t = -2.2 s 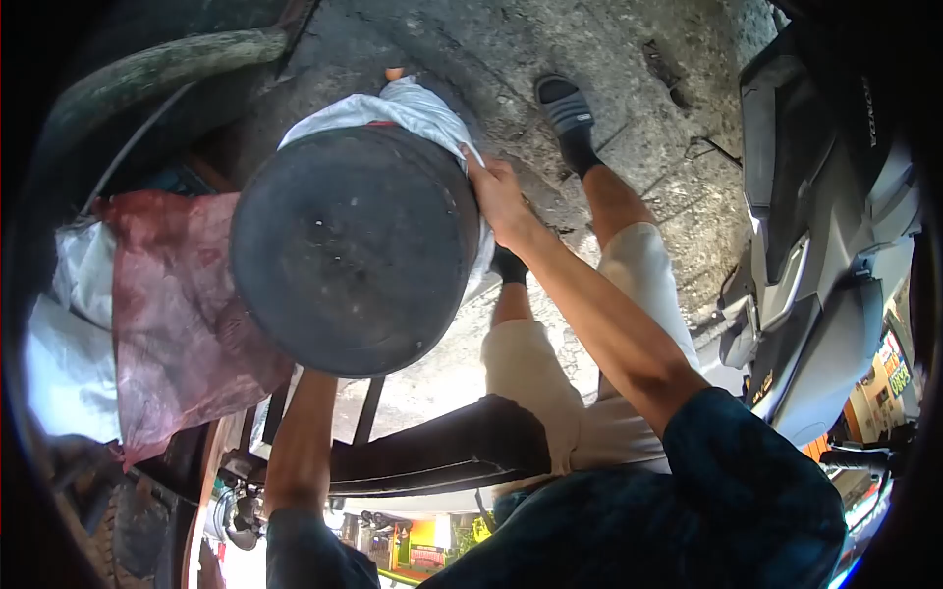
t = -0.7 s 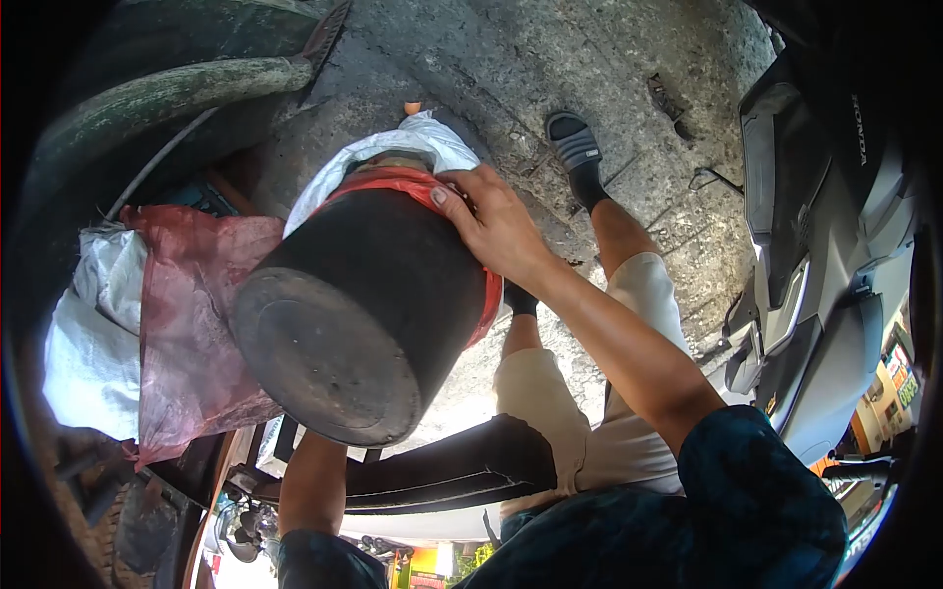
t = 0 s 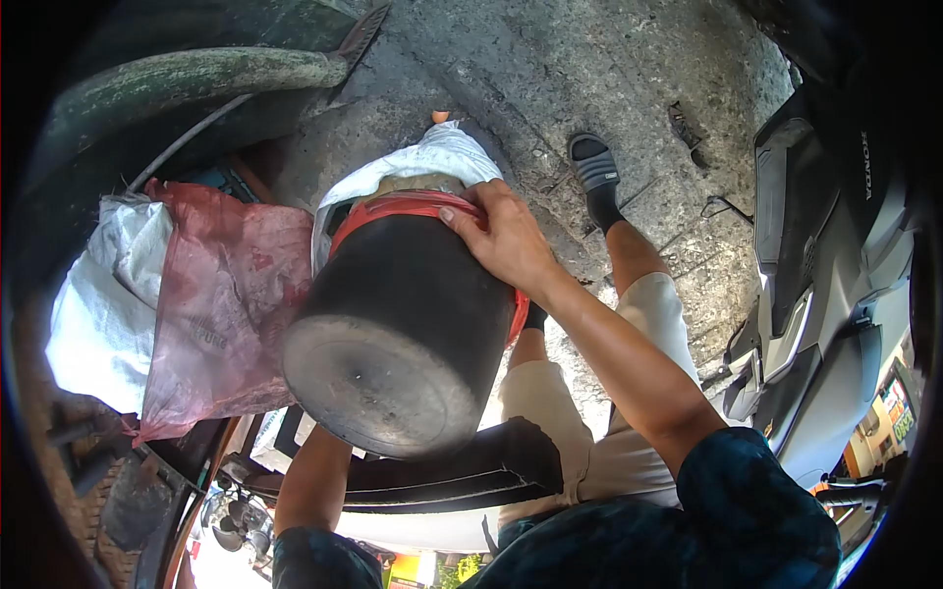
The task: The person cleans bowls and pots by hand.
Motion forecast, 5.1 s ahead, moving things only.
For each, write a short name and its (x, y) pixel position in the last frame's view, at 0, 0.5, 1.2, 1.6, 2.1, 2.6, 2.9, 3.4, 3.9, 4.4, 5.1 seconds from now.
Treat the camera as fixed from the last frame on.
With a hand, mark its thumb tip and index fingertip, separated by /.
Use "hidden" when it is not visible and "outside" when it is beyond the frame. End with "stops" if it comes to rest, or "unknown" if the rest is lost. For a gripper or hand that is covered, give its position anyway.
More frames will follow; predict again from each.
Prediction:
black bucket with red liner: (404, 317) (410, 318) outside outside (629, 35) stops
white woven trash sack: (420, 165) (382, 167) (417, 244) (417, 248) (417, 253) (395, 246) (370, 231) (380, 205) (389, 216) (374, 169) (392, 162)
left hand: (341, 327)/(354, 311) (343, 329)/(353, 311) (345, 332)/(351, 319) (346, 340)/(352, 328) (340, 332)/(347, 318) (321, 312)/(339, 306) (270, 333)/(306, 337) (298, 294)/(329, 301) (365, 341)/(366, 322) (431, 221)/(393, 167) (424, 217)/(406, 176)
right hand: (451, 215)/(472, 207) (476, 188)/(467, 196) outside outside (574, 78)/(587, 50) (416, 143)/(417, 138) (378, 93)/(374, 100) (395, 94)/(424, 104) (414, 66)/(409, 73) (436, 184)/(379, 168) (486, 218)/(451, 177)

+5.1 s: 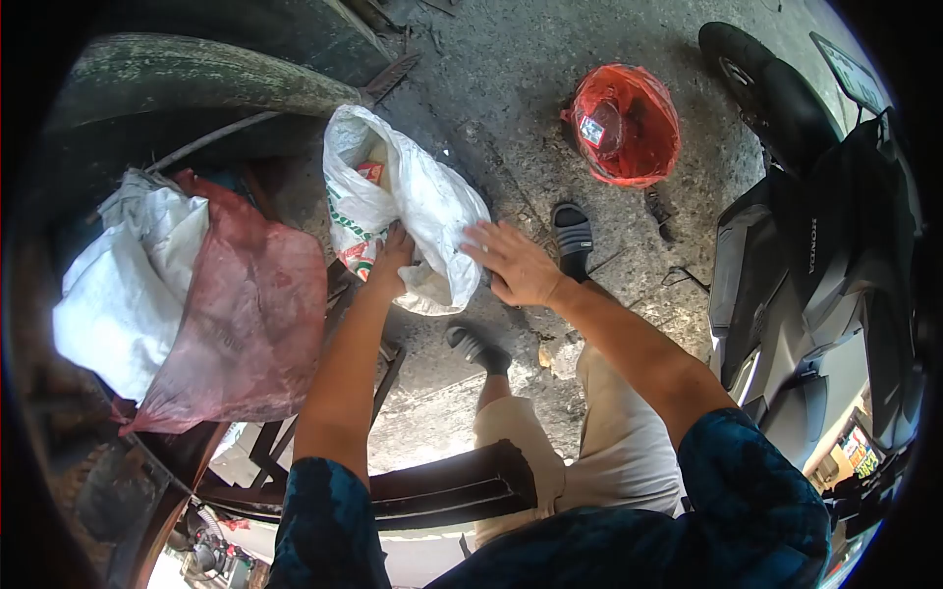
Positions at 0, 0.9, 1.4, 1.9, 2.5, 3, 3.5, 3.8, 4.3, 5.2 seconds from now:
black bucket with red liner: (623, 125) (623, 125) (623, 125) (623, 125) (623, 125) (623, 114) (699, 269) (669, 396) (600, 502) (330, 522)
white woven trash sack: (404, 209) (411, 228) (410, 233) (406, 227) (418, 221) stops
left hand: (425, 264)/(415, 225) (409, 271)/(402, 244) (419, 283)/(411, 258) (407, 272)/(400, 242) (389, 315)/(367, 276) (302, 550)/(282, 540) outside (407, 537)/(399, 531) (417, 552)/(414, 548) (325, 578)/(323, 574)
right hand: (486, 275)/(464, 237) (439, 268)/(423, 241) (436, 252)/(412, 227) (451, 247)/(432, 222) (624, 170)/(612, 171) (643, 154)/(644, 145) (711, 308)/(708, 300) (679, 415)/(676, 405) (609, 506)/(613, 493) (351, 537)/(352, 527)

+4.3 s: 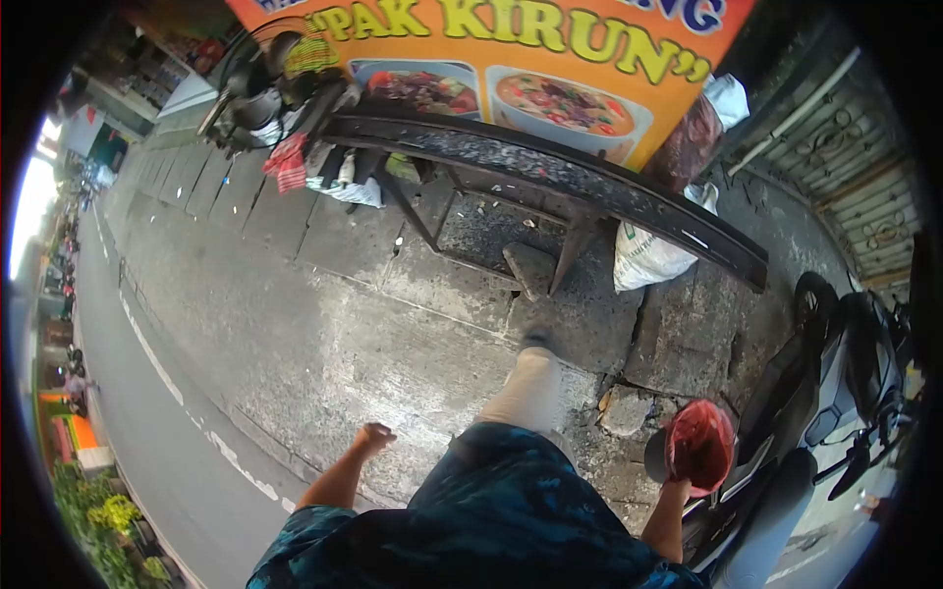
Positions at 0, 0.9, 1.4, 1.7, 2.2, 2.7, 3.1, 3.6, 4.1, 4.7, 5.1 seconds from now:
black bucket with red liner: (694, 448) (391, 293) (249, 207) (215, 167) (210, 86) (246, 38) (271, 26) (308, 11) (362, 7) (396, 2) (436, 53)
left hand: (396, 437)/(388, 434) (190, 357)/(192, 353) (194, 429)/(196, 430) (186, 352)/(188, 353) (134, 177)/(135, 177) (187, 149)/(188, 152) (235, 35)/(237, 36) outside outside outside outside
right hand: (686, 470)/(684, 467) (398, 325)/(413, 321) (252, 220)/(264, 215) (218, 181)/(226, 178) (202, 100)/(206, 98) (235, 50)/(238, 50) (256, 39)/(259, 41) (292, 24)/(292, 28) (344, 16)/(344, 19) (381, 6)/(379, 12) (417, 54)/(416, 58)

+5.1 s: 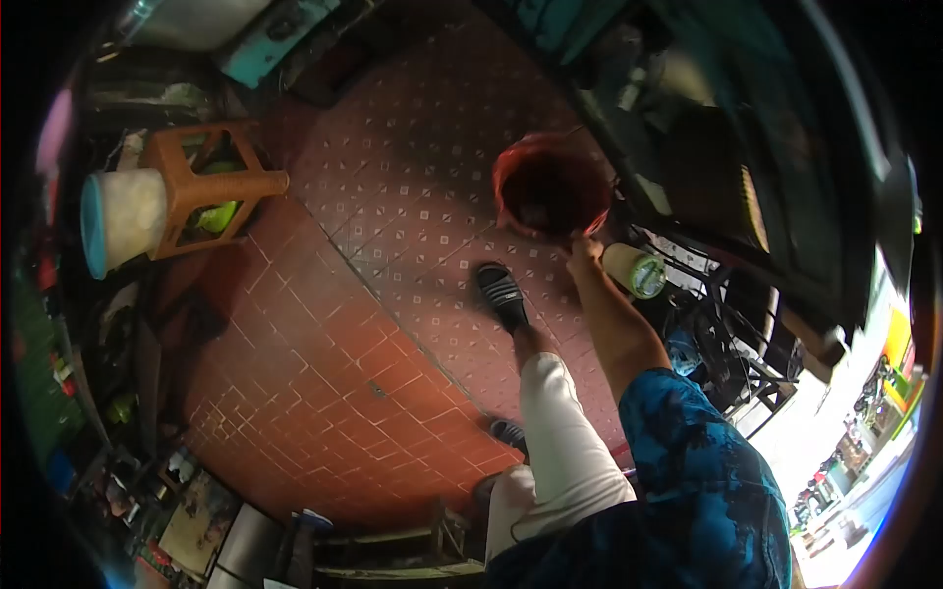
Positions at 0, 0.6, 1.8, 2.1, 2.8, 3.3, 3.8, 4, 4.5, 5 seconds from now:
black bucket with red liner: (553, 187) (564, 149) hidden hidden hidden hidden hidden hidden hidden hidden
left hand: (464, 572)/(467, 570) (439, 583)/(441, 579) (340, 548)/(341, 543) (343, 545)/(342, 539) (242, 544)/(241, 543) (249, 534)/(251, 533) (179, 509)/(181, 508) (150, 496)/(151, 495) (129, 486)/(129, 486) (113, 481)/(113, 481)
right hand: (576, 231)/(581, 229) (554, 248)/(556, 247) (205, 410)/(208, 401) (176, 477)/(172, 470) (223, 492)/(226, 489) (166, 483)/(165, 478) (167, 478)/(170, 478) (160, 470)/(162, 469) (104, 454)/(105, 454) (96, 458)/(96, 455)

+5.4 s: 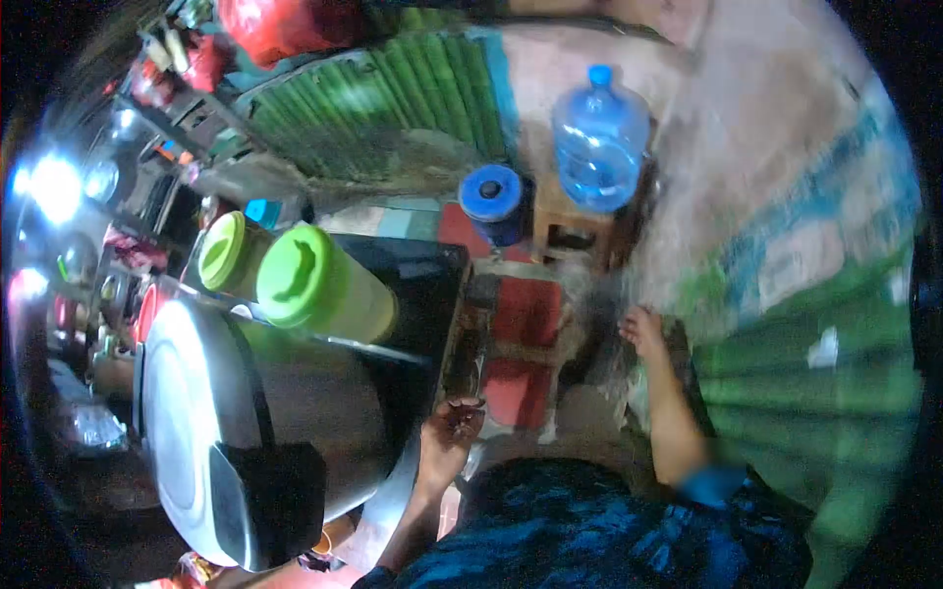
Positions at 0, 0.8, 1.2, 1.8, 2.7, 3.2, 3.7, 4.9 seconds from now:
wide black water basin: hidden hidden hidden (226, 298) (226, 298) (226, 298) (226, 298) (224, 318)
left hand: (476, 420)/(475, 409) (414, 206)/(406, 207) (352, 185)/(346, 191) (262, 189)/(259, 195) (200, 227)/(201, 231) (206, 253)/(208, 255) (230, 274)/(232, 278) (237, 322)/(240, 324)
right hand: (633, 308)/(634, 306) (457, 129)/(458, 131) (473, 144)/(475, 144) (279, 188)/(280, 191) (235, 196)/(237, 196) (204, 224)/(206, 226) (230, 258)/(232, 258) (231, 307)/(232, 308)

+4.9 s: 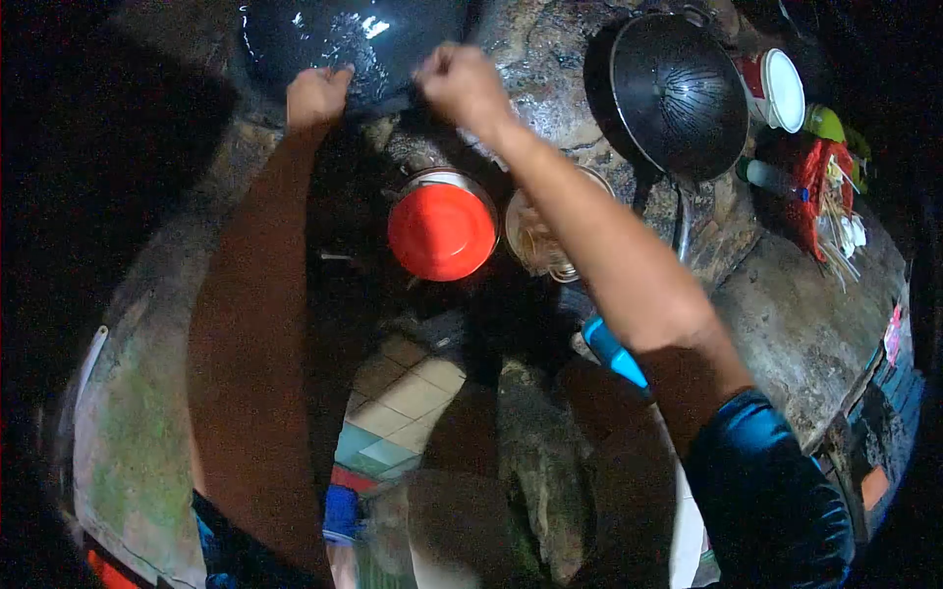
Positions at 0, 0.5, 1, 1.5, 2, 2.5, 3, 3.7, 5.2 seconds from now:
wide black water basin: (354, 41) (297, 107) (327, 108) stops
white bowl with brown rim: (548, 224) (548, 224) (548, 224) (548, 224) (548, 224) (548, 224) (553, 222) (559, 220) (425, 238)
clear glass mug: (545, 246) (545, 246) (545, 246) (548, 230) (545, 230) (316, 212) (300, 192) (306, 182) (306, 182)
drinking glass with straw: (345, 268) (345, 268) (345, 268) (345, 268) (345, 268) (347, 260) (311, 246) (306, 237) (306, 237)
left hand: (355, 78)/(341, 90) (289, 87)/(297, 81) unknown
right hand: (415, 88)/(420, 80) (400, 71)/(406, 51) unknown

